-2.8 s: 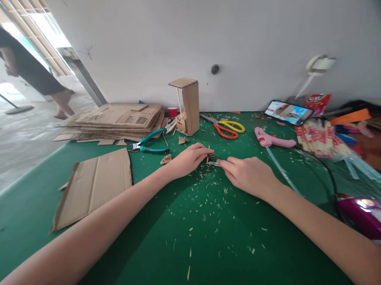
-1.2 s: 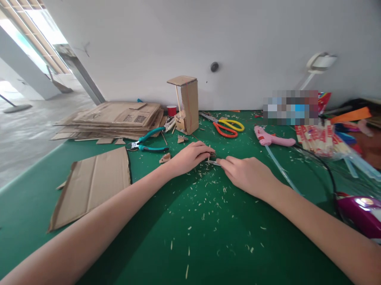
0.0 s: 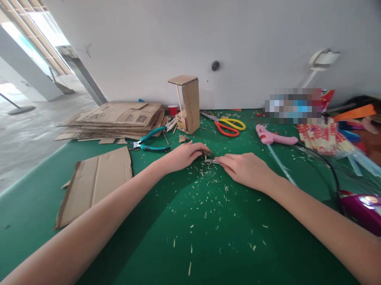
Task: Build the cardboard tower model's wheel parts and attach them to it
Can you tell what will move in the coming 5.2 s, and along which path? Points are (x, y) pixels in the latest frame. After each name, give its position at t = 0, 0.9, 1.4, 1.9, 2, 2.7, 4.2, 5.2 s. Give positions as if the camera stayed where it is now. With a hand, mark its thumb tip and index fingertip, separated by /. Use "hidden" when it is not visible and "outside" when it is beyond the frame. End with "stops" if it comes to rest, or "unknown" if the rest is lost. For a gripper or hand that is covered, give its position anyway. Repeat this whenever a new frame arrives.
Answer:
craft knife with black handle: (217, 162) (216, 159) (226, 162) (236, 150) (236, 151) (221, 163) (218, 163) (217, 163)
left hand: (201, 152)/(209, 152) (201, 152)/(210, 152) (206, 158)/(210, 152) (206, 161)/(209, 157) (207, 161)/(210, 155) (205, 160)/(215, 160) (203, 161)/(211, 163) (203, 161)/(212, 163)
right hand: (223, 163)/(215, 160) (225, 163)/(216, 158) (229, 164)/(222, 163) (236, 151)/(234, 150) (236, 152)/(234, 152) (224, 164)/(226, 166) (220, 166)/(227, 167) (219, 167)/(225, 167)

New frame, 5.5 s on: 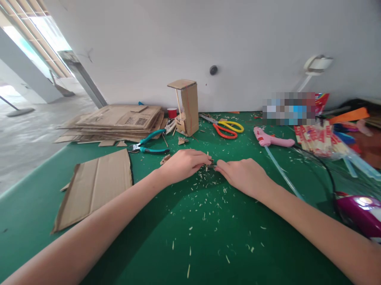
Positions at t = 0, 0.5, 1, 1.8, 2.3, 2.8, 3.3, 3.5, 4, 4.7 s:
left hand: (202, 163)/(211, 165) (203, 163)/(213, 165) (206, 164)/(219, 166) (208, 162)/(220, 165) (207, 162)/(217, 161) (203, 161)/(217, 161) (204, 161)/(221, 160) (205, 162)/(221, 161) (207, 161)/(214, 158) (206, 164)/(219, 162)

